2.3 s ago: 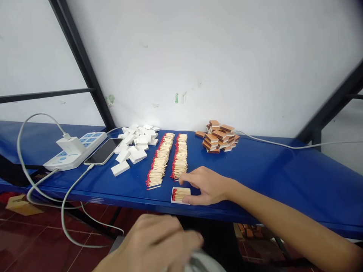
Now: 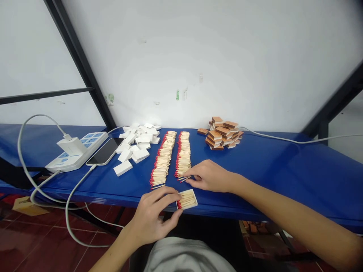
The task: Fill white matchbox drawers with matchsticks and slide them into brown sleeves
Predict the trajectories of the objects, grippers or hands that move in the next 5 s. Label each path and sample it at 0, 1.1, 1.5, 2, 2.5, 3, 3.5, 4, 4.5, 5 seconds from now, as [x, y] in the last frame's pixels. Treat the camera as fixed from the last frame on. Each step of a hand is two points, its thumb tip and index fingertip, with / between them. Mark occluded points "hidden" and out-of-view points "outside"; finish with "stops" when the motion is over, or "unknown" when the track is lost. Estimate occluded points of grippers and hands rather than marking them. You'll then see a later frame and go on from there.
left hand: [178, 207]/[183, 200] [178, 207]/[183, 201] [177, 209]/[180, 200] [176, 210]/[178, 206] stops
right hand: [189, 181]/[183, 180] [189, 184]/[189, 185] [188, 186]/[188, 185] [189, 186]/[191, 187] [190, 183]/[192, 185] [188, 182]/[188, 185] [191, 187]/[187, 192] [190, 187]/[187, 190] stops

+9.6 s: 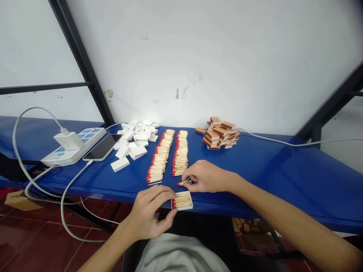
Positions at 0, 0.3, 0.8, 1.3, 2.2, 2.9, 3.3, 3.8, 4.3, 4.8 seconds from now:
small bunch of red-tipped matchsticks: [184, 182] [186, 181] [187, 180] [181, 190] [183, 196] [183, 196] [182, 196] hidden hidden hidden
left hand: [171, 207]/[177, 199] [172, 206]/[176, 199] [172, 203]/[176, 195] [174, 201]/[175, 193] [172, 204]/[177, 194] [173, 204]/[178, 196] [173, 205]/[178, 192] [173, 205]/[179, 191] [177, 203]/[180, 191] [177, 203]/[179, 196]
right hand: [186, 186]/[186, 186] [187, 186]/[188, 186] [190, 184]/[190, 184] [185, 195]/[184, 197] [192, 187]/[191, 184] [197, 189]/[197, 189] [203, 186]/[203, 187] [197, 182]/[197, 183] [197, 186]/[198, 186] [189, 194]/[186, 192]

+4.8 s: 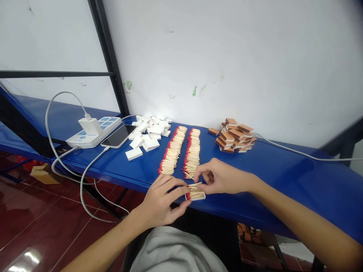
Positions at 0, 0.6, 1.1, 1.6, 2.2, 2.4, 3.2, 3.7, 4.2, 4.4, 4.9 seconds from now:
brown matchbox sleeve: hidden hidden hidden hidden hidden hidden [221, 139] [214, 146] [211, 151] [212, 151] [212, 161]
right hand: [200, 191]/[197, 189] [196, 189]/[199, 189] [197, 190]/[199, 190] [197, 193]/[201, 191] [201, 176]/[203, 178] [222, 145]/[221, 148] [224, 141]/[225, 138] [221, 142]/[219, 139] [207, 155]/[211, 153] [213, 155]/[213, 153] [212, 167]/[205, 156]

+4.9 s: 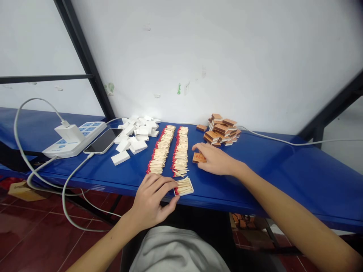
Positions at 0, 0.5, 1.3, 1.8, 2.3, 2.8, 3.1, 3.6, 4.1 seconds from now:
white matchbox drawer with matches: [184, 187] [182, 186] [181, 187] [181, 186] [181, 185] [182, 185] [182, 186] [181, 186] [177, 195]
brown matchbox sleeve: [200, 157] [200, 177] [197, 183] [196, 181] [196, 179] [197, 178] [197, 179] [193, 182] [185, 191]
left hand: [176, 193]/[179, 186] [175, 193]/[181, 183] [173, 194]/[183, 182] [173, 194]/[183, 182] [174, 193]/[177, 180] [176, 194]/[176, 181] [176, 194]/[177, 184] [178, 195]/[177, 183] [185, 210]/[179, 185]
right hand: [200, 163]/[193, 153] [210, 184]/[193, 175] [202, 196]/[190, 181] [201, 192]/[190, 179] [202, 188]/[191, 177] [204, 186]/[192, 177] [204, 187]/[191, 178] [198, 193]/[188, 180] [190, 204]/[179, 190]

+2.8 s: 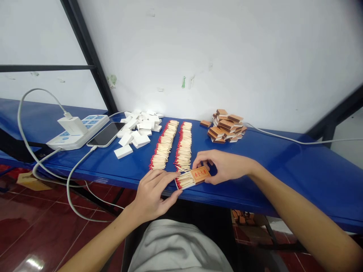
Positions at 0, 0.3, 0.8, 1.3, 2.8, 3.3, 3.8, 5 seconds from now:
white matchbox drawer with matches: [185, 181] [185, 181] [184, 182] [180, 190] hidden hidden hidden hidden
brown matchbox sleeve: [201, 174] [201, 174] [197, 178] [189, 186] [261, 135] [267, 135] stops
empty white matchbox drawer: [124, 151] [124, 151] [124, 151] [124, 151] [124, 149] [123, 160] hidden [144, 170]
left hand: [179, 189]/[180, 176] [179, 189]/[180, 179] [181, 190]/[180, 178] [189, 205]/[182, 180] [128, 162]/[126, 151] [125, 165]/[127, 155] unknown
right hand: [208, 182]/[195, 172] [207, 183]/[194, 173] [202, 189]/[191, 176] [194, 199]/[182, 185] [262, 132]/[258, 130] [220, 137]/[214, 127] [214, 137]/[217, 137] [203, 152]/[205, 155]

